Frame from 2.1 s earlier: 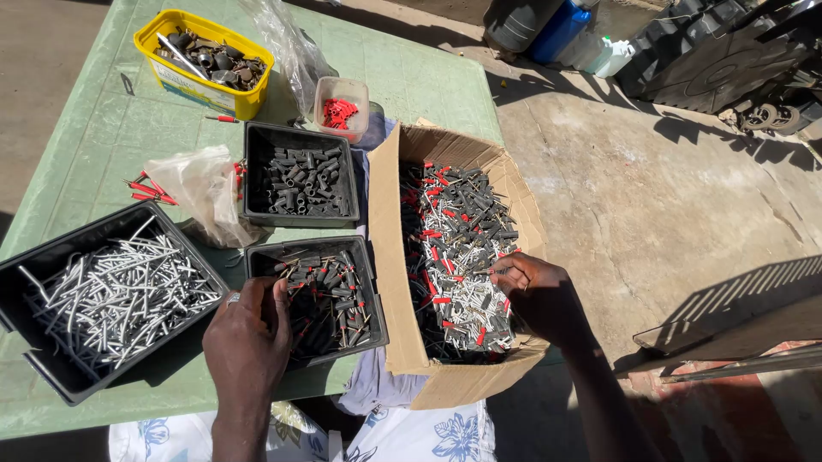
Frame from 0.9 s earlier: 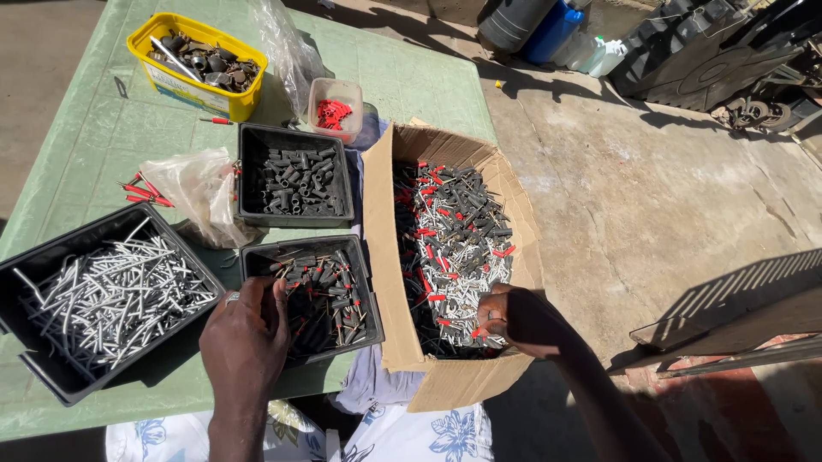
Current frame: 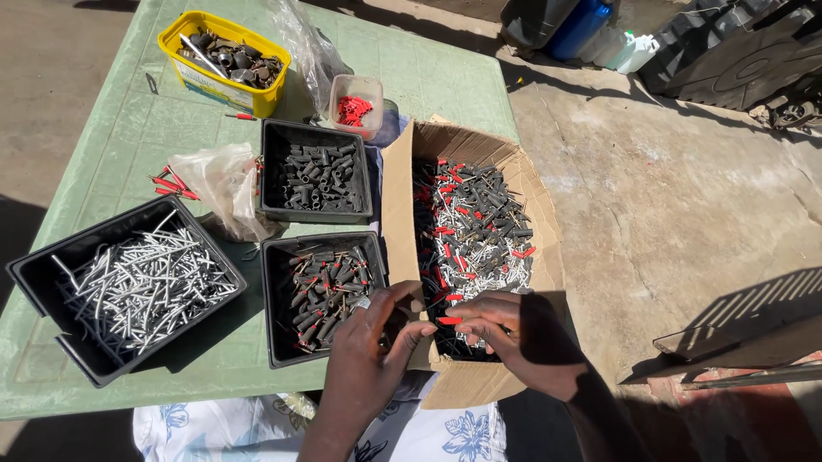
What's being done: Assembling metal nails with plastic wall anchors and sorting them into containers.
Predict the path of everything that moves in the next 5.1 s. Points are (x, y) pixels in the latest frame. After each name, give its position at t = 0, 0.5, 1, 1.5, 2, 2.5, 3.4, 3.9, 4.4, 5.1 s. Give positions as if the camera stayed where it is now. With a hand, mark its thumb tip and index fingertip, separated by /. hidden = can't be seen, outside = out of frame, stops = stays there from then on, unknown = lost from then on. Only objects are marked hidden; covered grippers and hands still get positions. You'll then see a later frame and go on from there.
nail with red plastic sleeve: (448, 321) (371, 292) hidden hidden hidden hidden hidden (342, 297) (337, 308) (346, 298)
black plastic wall anchor: hidden hidden hidden hidden hidden hidden hidden (428, 262) (350, 307) (337, 292)
left hand: (427, 326)/(418, 289) (355, 313)/(365, 282) (329, 292)/(324, 290) (333, 291)/(328, 291) (332, 291)/(328, 288) (336, 290)/(330, 286) (340, 293)/(333, 289) (338, 295)/(340, 301) (343, 302)/(347, 300) (325, 292)/(331, 287)
right hand: (475, 316)/(449, 316) (498, 244)/(491, 234) (439, 260)/(424, 250) (485, 288)/(472, 285) (454, 272)/(444, 257) (446, 290)/(447, 275) (449, 289)/(442, 277) (428, 269)/(417, 253) (357, 312)/(329, 287) (370, 297)/(361, 298)

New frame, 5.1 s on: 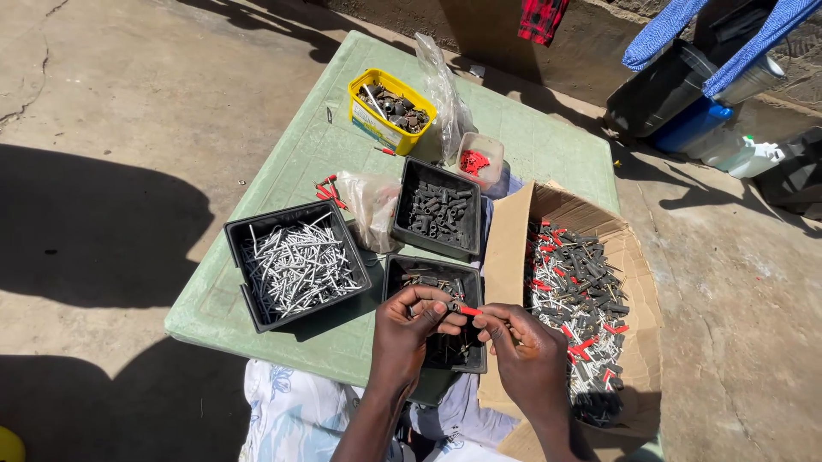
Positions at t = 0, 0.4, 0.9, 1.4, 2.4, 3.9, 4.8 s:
left hand: (447, 302)/(448, 301) (450, 306)/(449, 303) (444, 310)/(446, 312) (447, 307)/(454, 315) (451, 305)/(458, 313) (425, 297)/(401, 261) (412, 293)/(409, 288)
right hand: (486, 316)/(477, 315) (487, 319)/(477, 316) (478, 325)/(469, 321) (485, 320)/(474, 323) (471, 325)/(464, 309) (509, 302)/(503, 286) (602, 318)/(600, 307)

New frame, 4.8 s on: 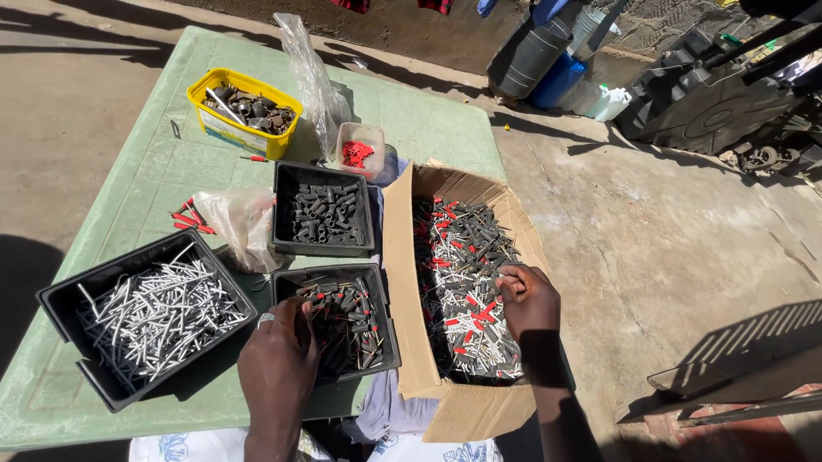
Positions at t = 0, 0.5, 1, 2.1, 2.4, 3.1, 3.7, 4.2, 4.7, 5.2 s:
right hand: (502, 282)/(498, 272) (502, 327)/(484, 305) (477, 350)/(488, 327) (503, 314)/(502, 298) (507, 324)/(501, 300) (463, 308)/(450, 311) (463, 316)/(461, 317) (443, 281)/(439, 259) (453, 247)/(442, 210) (437, 217)/(429, 206)

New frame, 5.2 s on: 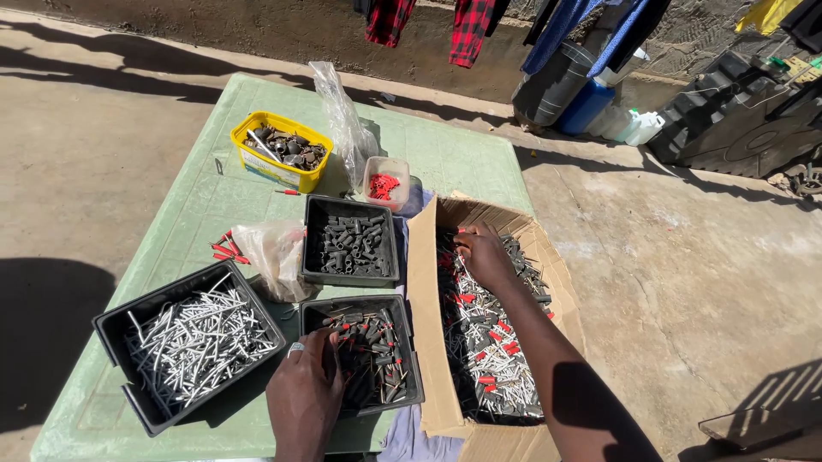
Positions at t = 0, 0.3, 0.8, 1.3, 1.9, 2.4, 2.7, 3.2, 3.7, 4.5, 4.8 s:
right hand: (461, 249)/(454, 238) (491, 237)/(482, 236) (487, 263)/(476, 256) (456, 292)/(459, 295) (454, 272)/(455, 278) (466, 261)/(471, 262) (457, 264)/(456, 255) (457, 297)/(455, 286) (462, 310)/(460, 281) (468, 325)/(465, 301) (478, 318)/(478, 297)

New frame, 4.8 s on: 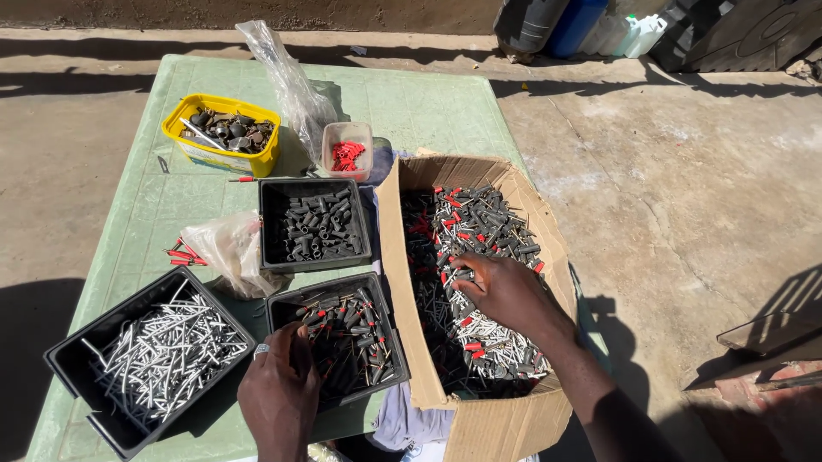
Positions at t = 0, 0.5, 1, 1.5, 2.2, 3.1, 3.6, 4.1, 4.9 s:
dark plastic anchor with nail: hidden hidden hidden hidden hidden (496, 302) (483, 300) (475, 301) hidden
right hand: (454, 286)/(452, 263) (486, 332)/(470, 311) (458, 336)/(450, 325) (463, 352)/(466, 349) (477, 326)/(466, 326) (495, 295)/(490, 291) (492, 296)/(489, 284) (481, 300)/(484, 304) (490, 360)/(492, 345)

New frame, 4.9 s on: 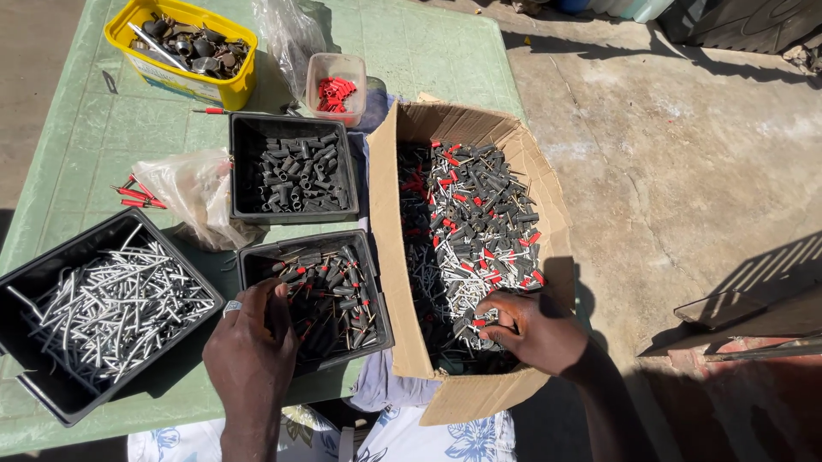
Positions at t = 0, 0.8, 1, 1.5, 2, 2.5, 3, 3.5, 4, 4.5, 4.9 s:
right hand: (479, 331)/(481, 315) (479, 285)/(480, 276) (468, 279)/(464, 285) (443, 304)/(444, 303) (466, 266)/(467, 245) (436, 294)/(422, 274) (457, 267)/(446, 260) (466, 239)/(446, 219) (465, 233)/(465, 237) (460, 223)/(451, 203) (457, 244)/(444, 246)

